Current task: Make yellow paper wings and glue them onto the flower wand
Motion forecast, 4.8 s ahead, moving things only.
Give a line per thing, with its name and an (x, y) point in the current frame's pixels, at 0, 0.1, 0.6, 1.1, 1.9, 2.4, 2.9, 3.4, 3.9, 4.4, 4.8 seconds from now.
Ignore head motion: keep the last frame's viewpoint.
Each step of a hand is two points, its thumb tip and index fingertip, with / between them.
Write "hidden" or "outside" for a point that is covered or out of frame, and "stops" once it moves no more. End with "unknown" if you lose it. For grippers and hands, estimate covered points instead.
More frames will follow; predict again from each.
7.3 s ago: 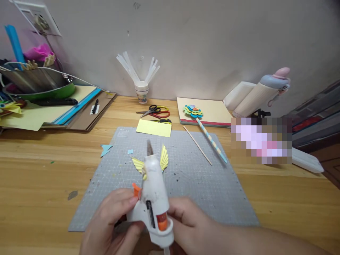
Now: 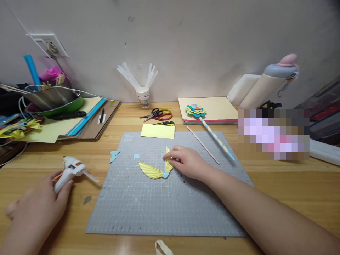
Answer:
yellow pleated paper wings: (162, 172) (162, 172) (162, 172) (167, 171) (156, 155) (151, 153) (151, 152) (148, 150) stops
paper flower wand with striped stem: (206, 126) (206, 126) (206, 126) (206, 126) (206, 126) (180, 120) (148, 148) stops
left hand: (72, 181)/(65, 176) (70, 181)/(63, 177) (149, 177)/(155, 164) (152, 176)/(158, 168) (145, 153)/(147, 154) (141, 150)/(143, 149) (142, 148)/(146, 151) (139, 146)/(143, 149) stops
right hand: (171, 160)/(164, 159) (171, 160)/(164, 160) (178, 146)/(172, 145) (168, 153)/(167, 158) (209, 134)/(214, 132) (177, 142)/(179, 150) (154, 178)/(152, 184) stops

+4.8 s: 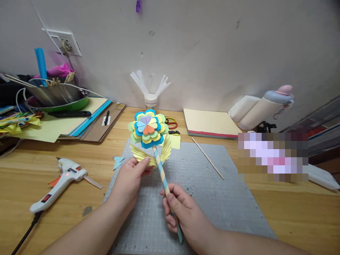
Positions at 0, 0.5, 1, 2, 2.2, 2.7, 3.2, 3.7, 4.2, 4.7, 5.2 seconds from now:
yellow pleated paper wings: (155, 159) (157, 158) (157, 157) (164, 154) (165, 153) (160, 153) (155, 154) stops
paper flower wand with striped stem: (157, 155) (160, 155) (159, 155) (169, 148) (169, 148) (163, 151) (158, 154) stops
left hand: (152, 156)/(154, 158) (157, 159)/(157, 156) (154, 158)/(155, 162) (149, 159)/(159, 151) (154, 162)/(163, 156) (160, 165)/(163, 162) (160, 162)/(163, 163) (159, 163)/(161, 163) (158, 161)/(163, 161) stops
right hand: (166, 191)/(162, 196) (168, 191)/(163, 195) (167, 193)/(162, 197) (173, 189)/(165, 192) (172, 189)/(164, 191) (166, 192)/(158, 193) (163, 194)/(156, 197) (162, 195)/(155, 196) (162, 197)/(155, 197) stops

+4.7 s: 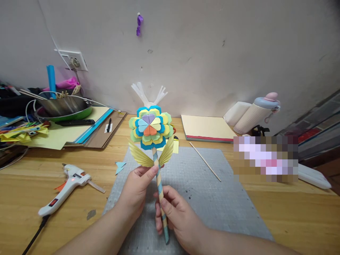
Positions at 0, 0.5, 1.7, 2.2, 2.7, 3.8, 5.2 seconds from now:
yellow pleated paper wings: (154, 158) (154, 158) (158, 150) (165, 151) (164, 150) (179, 148) (170, 170)
paper flower wand with striped stem: (156, 157) (156, 158) (168, 150) (164, 149) (164, 148) (174, 146) (164, 168)
left hand: (159, 164)/(163, 162) (158, 165)/(162, 162) (160, 169)/(160, 159) (140, 161)/(139, 157) (138, 165)/(135, 158) (144, 169)/(144, 168) unknown
right hand: (161, 197)/(155, 199) (162, 197)/(156, 199) (175, 180)/(169, 182) (176, 178)/(170, 184) (172, 176)/(172, 178) (197, 169)/(194, 165) (193, 181)/(191, 181)

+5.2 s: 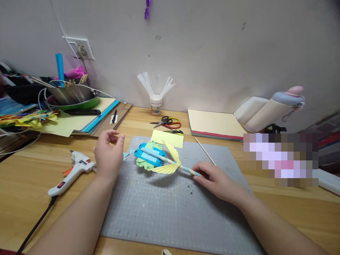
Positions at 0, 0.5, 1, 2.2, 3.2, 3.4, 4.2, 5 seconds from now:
yellow pleated paper wings: (172, 163) (175, 169) (175, 169) (175, 169) (174, 168) (179, 161) (183, 155) (187, 147)
paper flower wand with striped stem: (167, 161) (170, 167) (169, 168) (170, 167) (169, 166) (170, 153) (173, 149) (179, 138)
right hand: (196, 176)/(194, 176) (200, 179)/(198, 178) (199, 175)/(195, 171) (193, 181)/(180, 172) (193, 173)/(194, 176) (195, 169)/(196, 171) (198, 168)/(199, 170) (197, 163)/(196, 165)

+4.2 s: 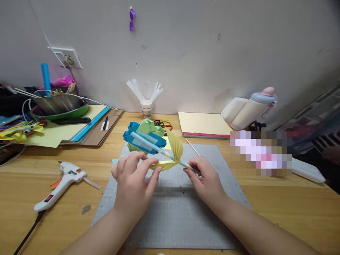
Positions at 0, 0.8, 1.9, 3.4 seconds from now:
yellow pleated paper wings: (172, 157) (177, 149) (156, 141) (158, 141)
paper flower wand with striped stem: (164, 152) (169, 141) (157, 141) (160, 143)
left hand: (155, 166)/(158, 161) (181, 224)/(183, 230) (156, 144)/(160, 147) (157, 147)/(166, 148)
right hand: (187, 169)/(188, 170) (186, 164)/(186, 165) (163, 162)/(157, 168) (165, 163)/(158, 168)

